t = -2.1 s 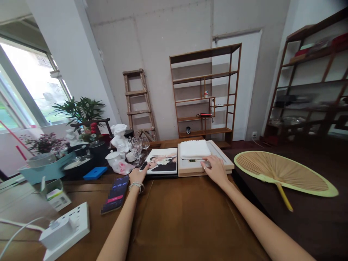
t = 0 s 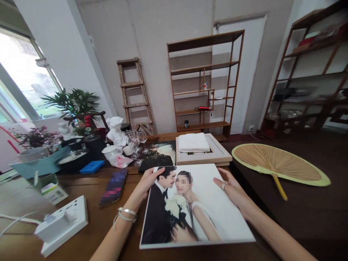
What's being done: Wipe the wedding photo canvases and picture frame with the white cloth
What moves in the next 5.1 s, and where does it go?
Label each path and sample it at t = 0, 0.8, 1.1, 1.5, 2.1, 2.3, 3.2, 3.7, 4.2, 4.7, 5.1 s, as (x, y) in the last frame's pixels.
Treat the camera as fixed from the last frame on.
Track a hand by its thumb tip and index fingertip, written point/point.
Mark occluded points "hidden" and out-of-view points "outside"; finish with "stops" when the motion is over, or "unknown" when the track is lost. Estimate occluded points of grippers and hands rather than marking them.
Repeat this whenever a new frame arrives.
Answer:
white wedding photo canvas: (191, 200) (191, 204) (193, 203) (191, 208) (193, 218) stops
folded white cloth: (194, 142) (194, 142) (194, 142) (194, 142) (192, 142) (192, 143) (222, 190) (220, 187) (226, 198) (217, 183) (217, 183)
left hand: (166, 168)/(165, 171) (170, 178)/(167, 178) (173, 185)/(168, 178) (173, 187)/(168, 179) (172, 185)/(167, 181) (171, 185)/(165, 182) (173, 194)/(171, 182) (173, 195)/(171, 183) (171, 199)/(173, 188) stops
right hand: (215, 178)/(216, 170) (213, 182)/(214, 174) (211, 182)/(214, 180) (206, 170)/(209, 172) (184, 153)/(184, 148) (183, 149)/(183, 143) (229, 212)/(222, 216) (216, 212)/(206, 204) (224, 222)/(214, 218) (218, 205)/(210, 205) (218, 206)/(207, 204)

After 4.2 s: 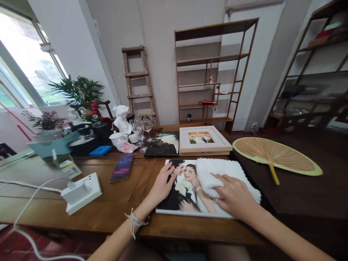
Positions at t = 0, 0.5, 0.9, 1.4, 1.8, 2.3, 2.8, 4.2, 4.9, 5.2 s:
folded white cloth: (225, 180) (217, 167) (218, 167) (230, 201) (219, 172) (214, 164) (217, 194) (206, 173) (209, 213) (202, 183)
right hand: (222, 194)/(213, 191) (218, 181)/(210, 181) (217, 182)/(208, 181) (239, 235)/(220, 231) (217, 187)/(209, 185) (212, 178)/(203, 174) (222, 223)/(211, 221) (198, 186)/(192, 184) (194, 249)/(197, 249) (192, 204)/(187, 197)

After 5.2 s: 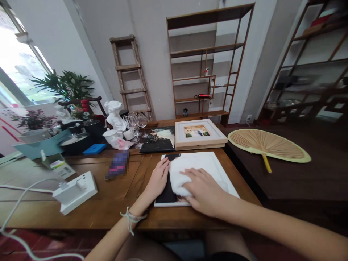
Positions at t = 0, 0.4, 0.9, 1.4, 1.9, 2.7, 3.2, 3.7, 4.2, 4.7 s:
folded white cloth: (196, 175) (191, 159) (199, 203) (197, 171) (206, 199) (211, 154) (216, 203) (201, 157) (199, 192) (195, 161)
right hand: (186, 196)/(181, 190) (181, 172)/(177, 170) (184, 239)/(184, 233) (183, 190)/(180, 184) (190, 223)/(185, 213) (208, 164)/(202, 165) (221, 234)/(202, 228) (195, 172)/(190, 170) (201, 221)/(191, 216) (191, 177)/(186, 177)

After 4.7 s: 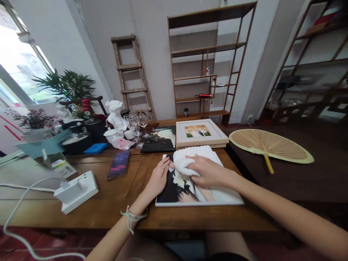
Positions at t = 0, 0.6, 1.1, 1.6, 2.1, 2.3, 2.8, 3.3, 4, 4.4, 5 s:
folded white cloth: (197, 161) (198, 186) (199, 164) (181, 154) (225, 158) (223, 161) (205, 157) (215, 190) (210, 156) (213, 185) (206, 160)
right hand: (193, 177)/(188, 177) (195, 214)/(186, 208) (195, 175)/(189, 175) (176, 153)/(173, 155) (220, 154)/(215, 155) (219, 163)/(214, 164) (207, 168)/(195, 167) (222, 214)/(205, 212) (213, 169)/(200, 166) (218, 213)/(201, 206) (206, 173)/(195, 172)

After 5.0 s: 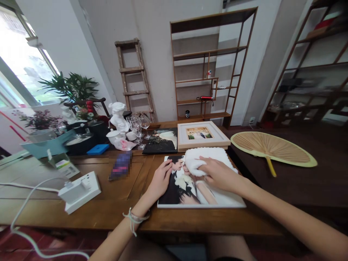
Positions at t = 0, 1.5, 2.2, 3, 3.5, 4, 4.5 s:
folded white cloth: (208, 162) (203, 163) (200, 172) (203, 202) (213, 165) (196, 192) (234, 175)
right hand: (208, 175)/(197, 174) (202, 179)/(189, 175) (198, 190)/(188, 185) (200, 232)/(195, 227) (212, 180)/(205, 181) (178, 214)/(178, 211) (239, 190)/(224, 191)

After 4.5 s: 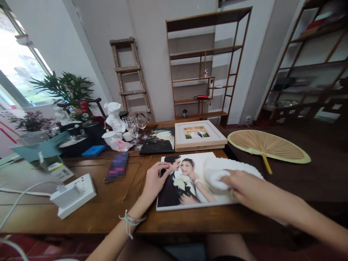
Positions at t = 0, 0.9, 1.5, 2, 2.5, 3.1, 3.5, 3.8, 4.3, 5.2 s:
folded white cloth: (231, 174) (198, 154) (223, 182) (213, 162) (226, 193) (214, 158) (213, 161) (213, 162) (217, 177) (209, 189)
right hand: (236, 189)/(221, 190) (198, 162)/(190, 163) (234, 204)/(211, 203) (220, 176)/(202, 173) (230, 221)/(218, 215) (211, 172)/(201, 167) (212, 177)/(203, 174) (213, 180)/(203, 177) (225, 198)/(213, 197) (215, 219)/(203, 216)

